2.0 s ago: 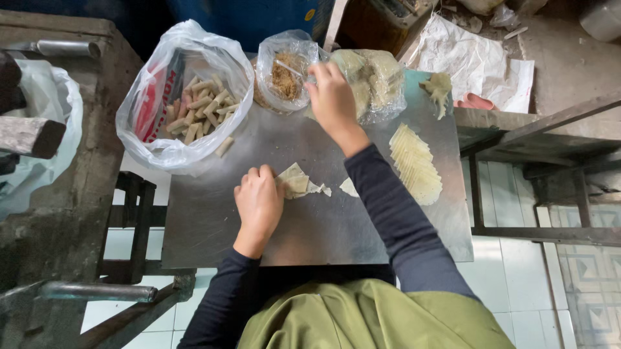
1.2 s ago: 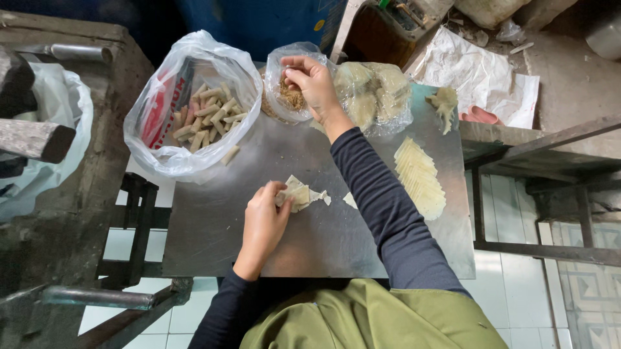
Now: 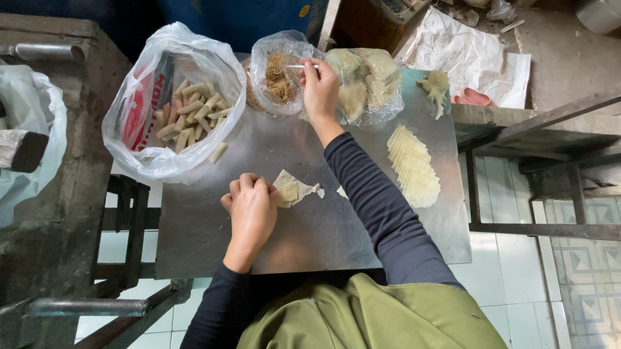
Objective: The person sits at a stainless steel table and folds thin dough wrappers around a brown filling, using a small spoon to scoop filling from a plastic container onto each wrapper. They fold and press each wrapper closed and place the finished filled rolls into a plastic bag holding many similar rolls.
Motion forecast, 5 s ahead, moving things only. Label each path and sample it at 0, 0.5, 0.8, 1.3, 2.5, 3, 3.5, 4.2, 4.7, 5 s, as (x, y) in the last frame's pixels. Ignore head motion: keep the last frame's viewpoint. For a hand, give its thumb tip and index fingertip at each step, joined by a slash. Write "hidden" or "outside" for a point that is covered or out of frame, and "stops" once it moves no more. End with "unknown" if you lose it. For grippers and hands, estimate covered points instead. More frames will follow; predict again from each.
small clear plastic spoon: (297, 67) (318, 99) (310, 171) (304, 185) (294, 87) stops
left hand: (273, 193)/(270, 192) (265, 200)/(255, 191) (267, 197)/(264, 194) (268, 198)/(265, 198) (281, 198)/(282, 190) (285, 198)/(283, 194) (282, 210)/(285, 193) (279, 195)/(282, 189) (281, 180)/(278, 177) (281, 195)/(282, 189)
right hand: (307, 61)/(299, 60) (350, 99)/(342, 97) (335, 163)/(326, 163) (325, 178)/(318, 177) (306, 118)/(317, 95) (310, 192)/(314, 188) (302, 194)/(307, 187) (297, 206)/(289, 189) (288, 179)/(289, 172) (292, 190)/(292, 186)

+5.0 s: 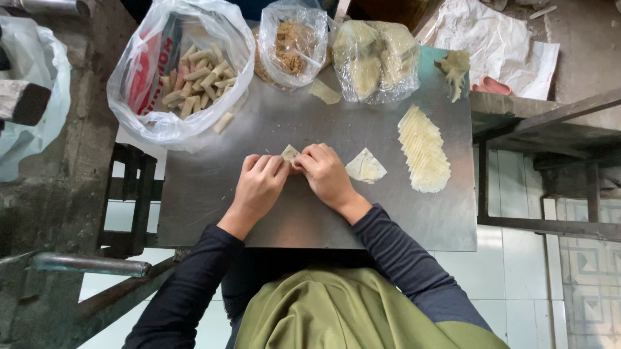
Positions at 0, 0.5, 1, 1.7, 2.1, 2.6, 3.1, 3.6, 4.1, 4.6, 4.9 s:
small clear plastic spoon: (307, 58) (307, 58) (307, 58) (307, 58) (307, 58) (307, 58) (300, 52) (296, 49) (309, 45) (337, 114) (350, 169)
thin dough wrapper with torn corner: (291, 158) (291, 154) (290, 141) (188, 23) (186, 39) stops
thin triangular dough wrapper: (366, 167) (366, 167) (366, 167) (366, 167) (360, 161) (330, 157) (331, 169) (330, 174) (328, 170) stops
left hand: (287, 173)/(288, 168) (283, 163)/(285, 161) (278, 128)/(267, 116) (186, 32)/(178, 29) (342, 163)/(330, 156) (315, 161)/(310, 149) (320, 177)/(314, 161) (315, 175)/(309, 167) (310, 177)/(306, 163) (305, 172)/(301, 159) (305, 172)/(300, 158)
right hand: (298, 169)/(298, 165) (297, 159)/(299, 154) (294, 128)/(306, 121) (390, 142)/(392, 139) (370, 165)/(376, 160) (342, 152)/(347, 149) (304, 56)/(309, 52) (302, 48)/(302, 45) (319, 46)/(318, 42) (359, 121)/(355, 118) (369, 172)/(365, 168)

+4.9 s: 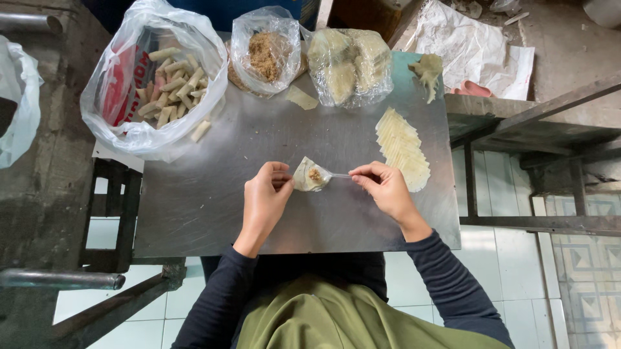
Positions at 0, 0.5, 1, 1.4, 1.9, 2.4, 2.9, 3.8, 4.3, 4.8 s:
small clear plastic spoon: (335, 175) (328, 180) (341, 146) (274, 60) stops
thin triangular dough wrapper: (310, 175) (310, 176) (310, 175) (312, 174) (312, 176) (311, 176) (307, 171) (307, 167) (305, 165) (305, 161)
left hand: (291, 181)/(286, 167) (292, 179)/(285, 165) (286, 178)/(288, 166) (299, 178)/(295, 168) (304, 180)/(301, 176) (304, 179)/(302, 175) (303, 193)/(304, 180) (300, 177)/(301, 175) (300, 172)/(295, 170) (297, 163)/(294, 162)
right hand: (355, 177)/(351, 174) (358, 189)/(344, 180) (364, 162)/(362, 156) (298, 78)/(311, 56) (328, 183)/(332, 175) (324, 179)/(329, 175) (314, 187)/(310, 175) (311, 168)/(312, 165) (309, 168)/(315, 166) (312, 161)/(314, 161)

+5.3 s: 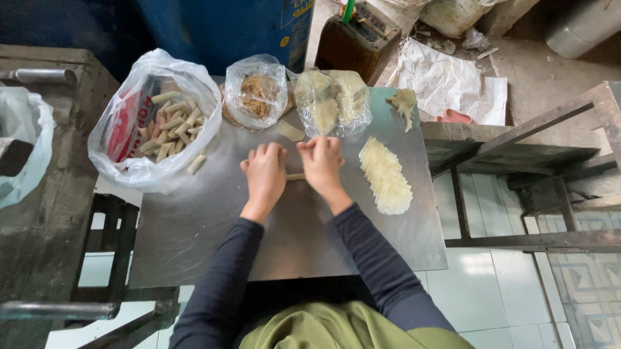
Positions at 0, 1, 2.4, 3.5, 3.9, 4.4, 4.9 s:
small clear plastic spoon: (262, 100) (262, 100) (262, 100) (262, 100) (262, 100) (262, 90) (269, 78)
small dough wrapper piece: hidden hidden (322, 147) (321, 186) (326, 187) hidden hidden
left hand: (284, 155)/(283, 151) (361, 208)/(365, 205) (322, 153)/(316, 146) (313, 185)/(306, 177) (314, 185)/(307, 176) (315, 179)/(315, 177) (317, 180)/(320, 180)
right hand: (300, 146)/(311, 144) (374, 212)/(377, 202) (330, 152)/(333, 132) (330, 181)/(334, 181) (324, 161)/(336, 152) (276, 87)/(268, 84) (276, 79)/(274, 77)

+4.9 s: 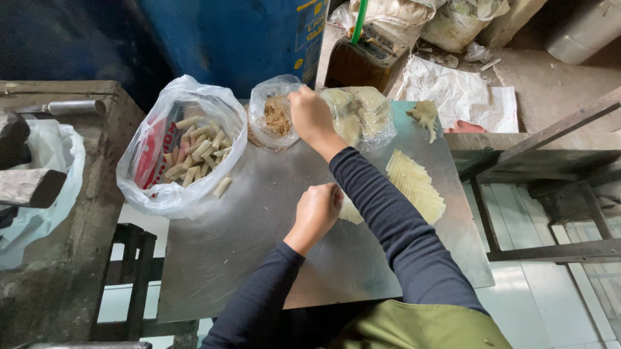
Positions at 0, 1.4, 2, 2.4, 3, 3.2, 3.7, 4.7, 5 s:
small clear plastic spoon: (287, 100) (370, 194) (366, 206) (383, 201) (280, 109) stops
thin triangular dough wrapper: (350, 209) (342, 200) (341, 202) (341, 201) (348, 202) (347, 203) (339, 199) stops
left hand: (336, 198)/(339, 199) (321, 197)/(322, 190) (322, 199)/(321, 193) (320, 197)/(319, 192) (319, 206)/(317, 202) (328, 207)/(319, 207) (322, 205)/(314, 208) (335, 204)/(333, 203) (333, 215)/(334, 213)
right hand: (291, 100)/(288, 99) (390, 196)/(384, 192) (394, 218)/(377, 207) (410, 215)/(395, 204) (308, 109)/(308, 101) (368, 179)/(367, 172) (359, 197)/(362, 194) (349, 208)/(345, 197) (349, 210)/(344, 202)

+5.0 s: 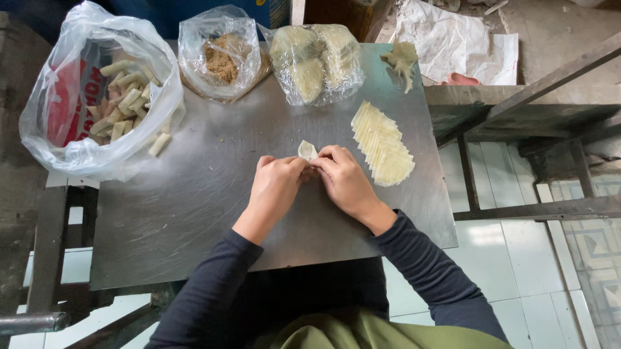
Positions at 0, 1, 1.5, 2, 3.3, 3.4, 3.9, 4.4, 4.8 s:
thin triangular dough wrapper: (308, 155) (308, 154) (310, 149) (309, 146) (304, 129) (279, 96) hidden hidden hidden
left hand: (303, 175)/(304, 173) (306, 164)/(302, 164) (301, 167)/(301, 164) (305, 155)/(300, 156) (303, 127)/(296, 124) (277, 96)/(267, 102) (290, 137)/(294, 135) (359, 171)/(366, 165) (365, 163)/(367, 159)
right hand: (319, 170)/(314, 161) (317, 161)/(318, 153) (316, 160)/(318, 154) (314, 154)/(317, 149) (371, 117)/(373, 113) (392, 136)/(395, 132) (377, 183)/(378, 175) (378, 178)/(378, 166) (379, 176)/(377, 165)

